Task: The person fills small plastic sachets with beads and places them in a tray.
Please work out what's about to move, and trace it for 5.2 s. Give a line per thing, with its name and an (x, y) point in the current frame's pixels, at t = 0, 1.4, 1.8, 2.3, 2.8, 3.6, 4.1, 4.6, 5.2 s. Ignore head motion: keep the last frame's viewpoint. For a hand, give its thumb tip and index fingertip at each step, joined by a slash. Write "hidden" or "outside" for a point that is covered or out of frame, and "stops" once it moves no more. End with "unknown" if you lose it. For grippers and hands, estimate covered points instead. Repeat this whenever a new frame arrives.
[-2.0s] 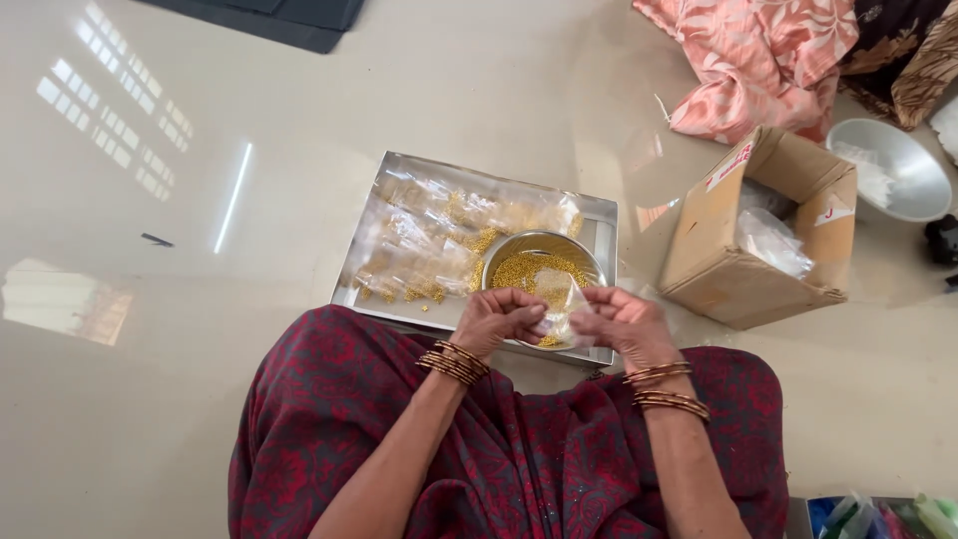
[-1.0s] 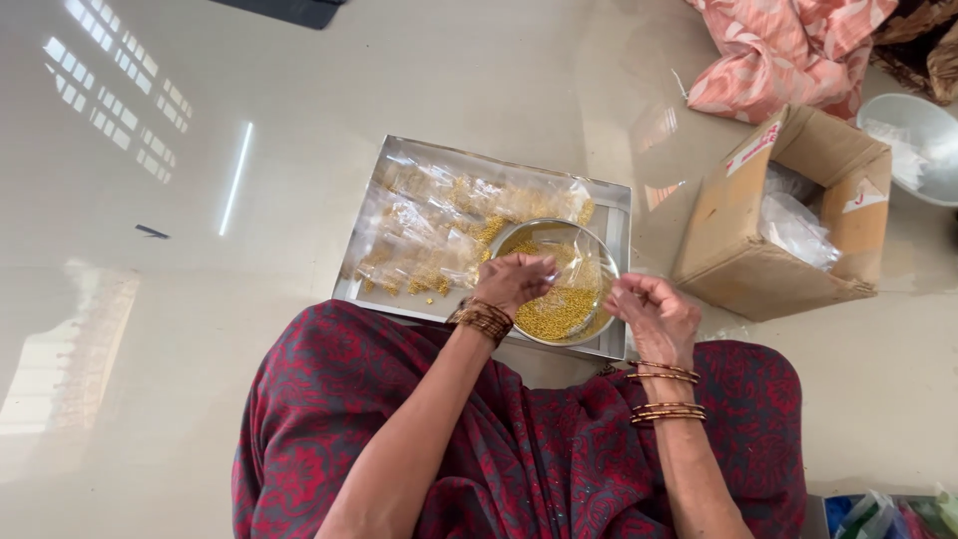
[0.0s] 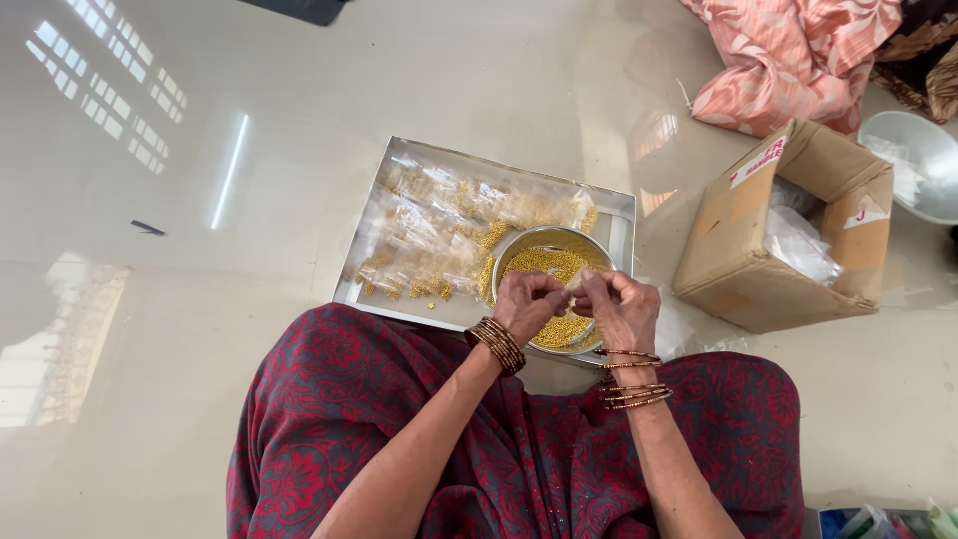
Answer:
small clear plastic sachet: (576, 287) (558, 304) (548, 309) (540, 322) (551, 325) (554, 319) (542, 287) (527, 277) (524, 275)
left hand: (566, 292)/(565, 296) (542, 297)/(541, 290) (545, 322)/(548, 270) (556, 351)/(574, 307) (558, 351)/(573, 308) (564, 349)/(572, 300) (560, 311)/(553, 264) (551, 301)/(542, 259) (550, 290)/(535, 254)
right hand: (585, 273)/(581, 280) (563, 319)/(556, 309) (564, 325)/(552, 313) (564, 333)/(542, 306) (573, 342)/(556, 310) (560, 316)/(550, 301) (564, 326)/(573, 297) (520, 325)/(510, 290) (529, 343)/(543, 290)

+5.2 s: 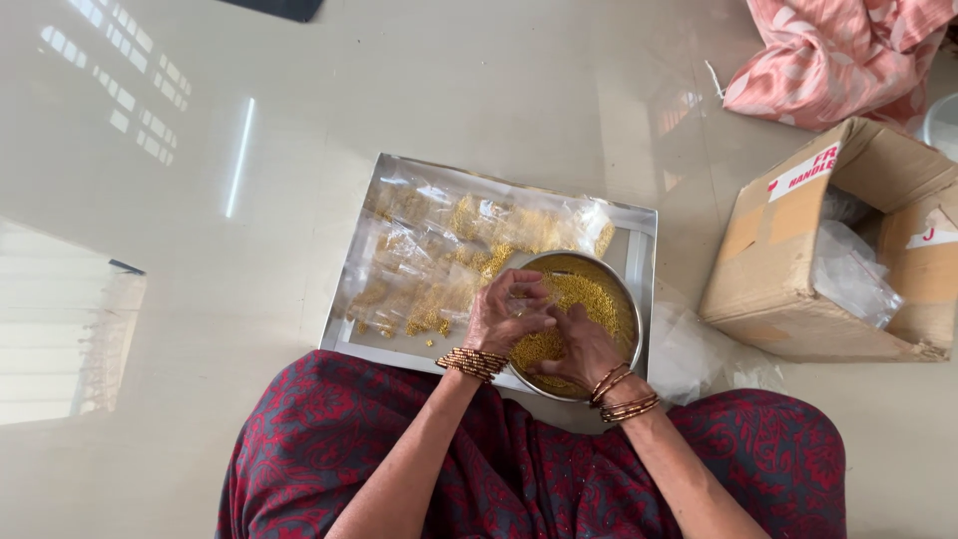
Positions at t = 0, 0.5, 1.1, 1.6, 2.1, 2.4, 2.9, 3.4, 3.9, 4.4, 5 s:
small clear plastic sachet: (527, 304) (538, 305) (562, 328) (558, 328) (553, 329) (553, 332) (544, 319) (537, 328) (589, 328) (589, 343) (606, 395)
left hand: (555, 324)/(539, 277) (560, 318)/(545, 281) (562, 346)/(559, 303) (567, 355)/(564, 319) (575, 360)/(570, 328) (576, 360)/(574, 321) (564, 338)/(566, 304) (520, 325)/(591, 311) (562, 350)/(590, 333) (563, 357)/(582, 328) (579, 368)/(588, 378)
right hand: (534, 370)/(551, 309) (548, 354)/(544, 341) (589, 320)/(585, 318) (572, 306)/(572, 302) (565, 319)/(563, 312) (563, 325)/(556, 313) (571, 369)/(573, 361) (579, 350)/(578, 309) (602, 313)/(615, 313) (591, 328)/(604, 316) (596, 322)/(601, 321)

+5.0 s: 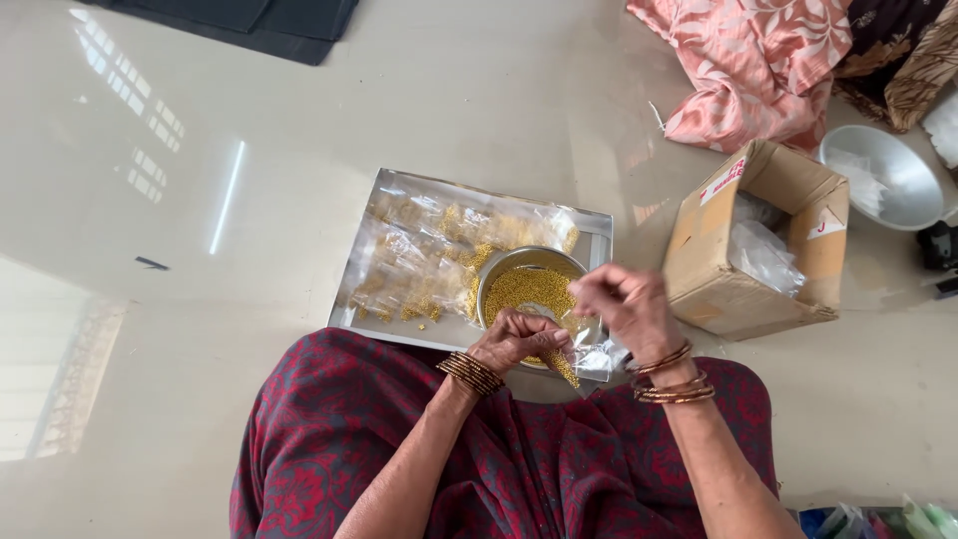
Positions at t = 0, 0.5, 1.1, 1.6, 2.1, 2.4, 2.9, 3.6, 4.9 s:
small clear plastic sachet: (584, 356) (584, 368) (581, 376) (602, 257) (592, 254) (570, 252) (573, 253) (563, 248) (563, 248)
small clear plastic sachet: hidden hidden hidden hidden hidden hidden (683, 319) (556, 342) (541, 324)
left hand: (560, 336)/(568, 348) (565, 341)/(575, 357) (582, 377)/(577, 360) (591, 244)/(593, 247) (575, 251)/(577, 240) (562, 261)/(559, 256) (563, 248)/(559, 240) (535, 326)/(533, 335) (544, 361)/(532, 322)
right hand: (572, 294)/(576, 297) (573, 310)/(590, 314) (582, 363)/(577, 355) (663, 329)/(667, 328) (630, 351)/(636, 335) (647, 336)/(648, 332) (701, 315)/(697, 313) (581, 355)/(567, 351) (523, 332)/(541, 343)

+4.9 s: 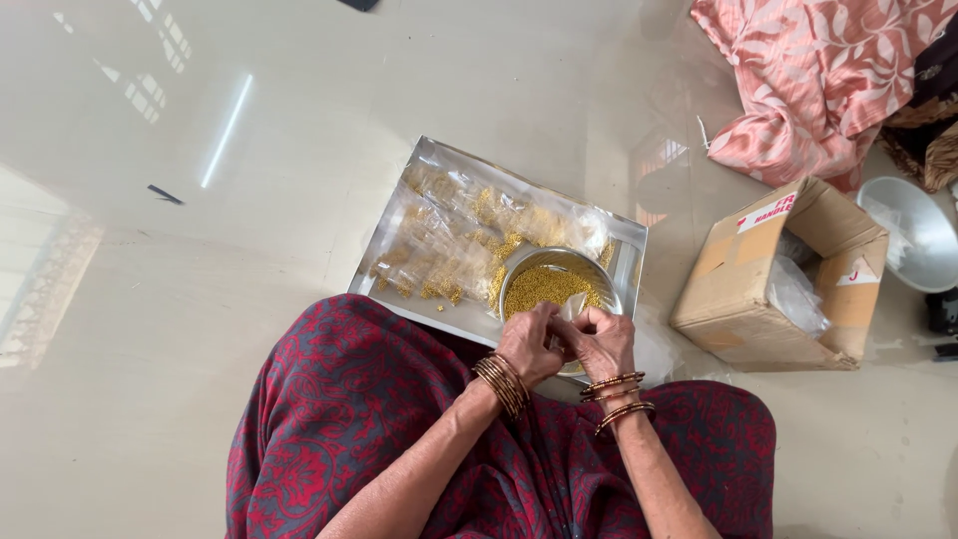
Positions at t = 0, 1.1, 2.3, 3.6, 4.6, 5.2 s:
small clear plastic sachet: (567, 314) (562, 322) (549, 353) (518, 298) (537, 311) (555, 335)
left hand: (562, 351)/(556, 310) (549, 327)/(541, 329) (546, 394)/(577, 346) (533, 326)/(517, 280) (553, 337)/(540, 290) (552, 361)/(557, 316)
right hand: (551, 320)/(565, 333) (566, 340)/(566, 325) (567, 371)/(558, 363) (520, 350)/(533, 323) (547, 358)/(544, 355) (590, 321)/(590, 317)

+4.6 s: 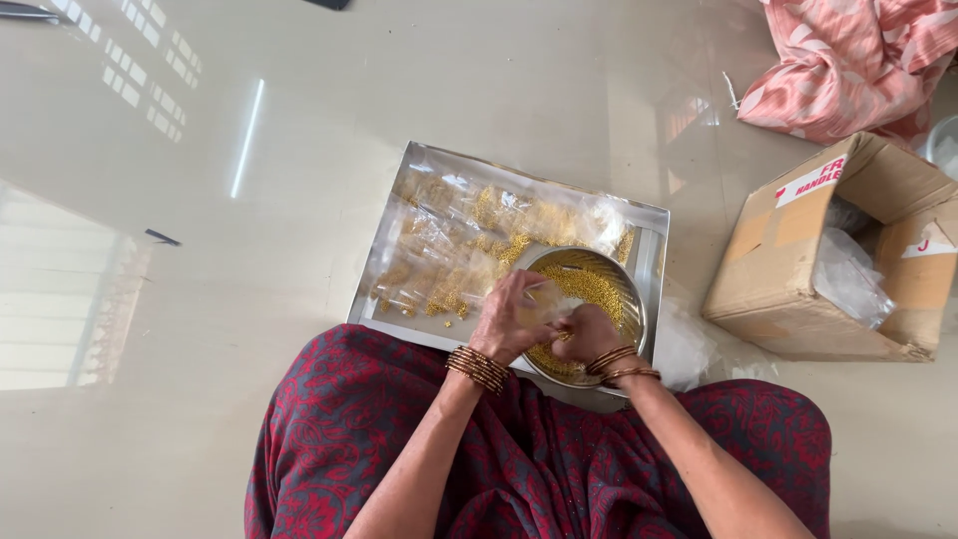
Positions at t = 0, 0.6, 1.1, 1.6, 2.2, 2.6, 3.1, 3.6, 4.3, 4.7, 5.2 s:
small clear plastic sachet: (539, 302) (564, 323) (567, 326) (570, 317) (554, 299) (560, 298) (597, 337) (616, 212) (608, 218) (619, 219) (619, 219)
small clear plastic sachet: hidden hidden hidden hidden hidden hidden hidden hidden hidden (696, 326) (640, 352)
left hand: (558, 329)/(541, 280) (563, 351)/(565, 303) (576, 363)/(568, 312) (578, 350)/(573, 298) (547, 284)/(592, 293) (577, 326)/(596, 311) (593, 343)/(592, 339) (626, 224)/(631, 224) (597, 225)/(605, 227) (580, 282)/(576, 282) (612, 337)/(613, 347)
right hand: (561, 345)/(559, 342) (593, 312)/(594, 306) (580, 316)/(576, 306) (602, 295)/(602, 290) (626, 292)/(623, 287) (623, 304)/(620, 282) (612, 344)/(605, 342) (681, 341)/(689, 324) (665, 334)/(667, 315) (710, 316)/(714, 313) (675, 327)/(658, 324)

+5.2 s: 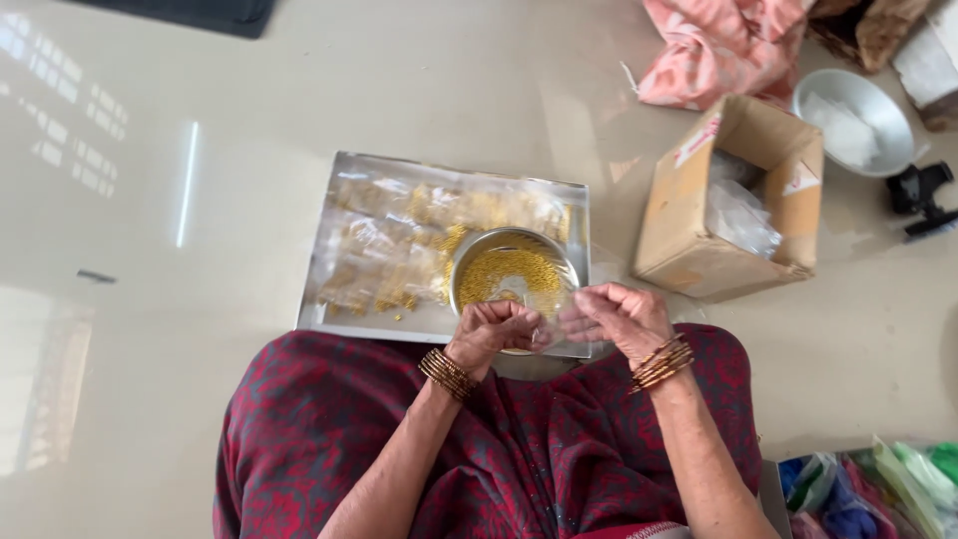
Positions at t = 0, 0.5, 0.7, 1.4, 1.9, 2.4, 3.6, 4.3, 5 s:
small clear plastic sachet: (560, 325) (531, 311) (529, 313) (541, 360) (533, 348) (534, 337) (528, 332) (510, 335) (514, 343)
left hand: (532, 315)/(536, 325) (502, 299)/(499, 312) (497, 298)/(503, 310) (527, 336)/(509, 343) (519, 336)/(520, 329) (526, 327)/(516, 338) (521, 316)/(516, 323) (508, 323)/(510, 317) (507, 335)/(508, 329)
right hand: (585, 297)/(574, 298) (567, 313)/(559, 317) (563, 319)/(563, 322) (557, 325)/(549, 327) (552, 326)/(557, 330) (553, 321)/(550, 334) (536, 322)/(539, 320) (515, 352)/(503, 336) (528, 363)/(525, 361)

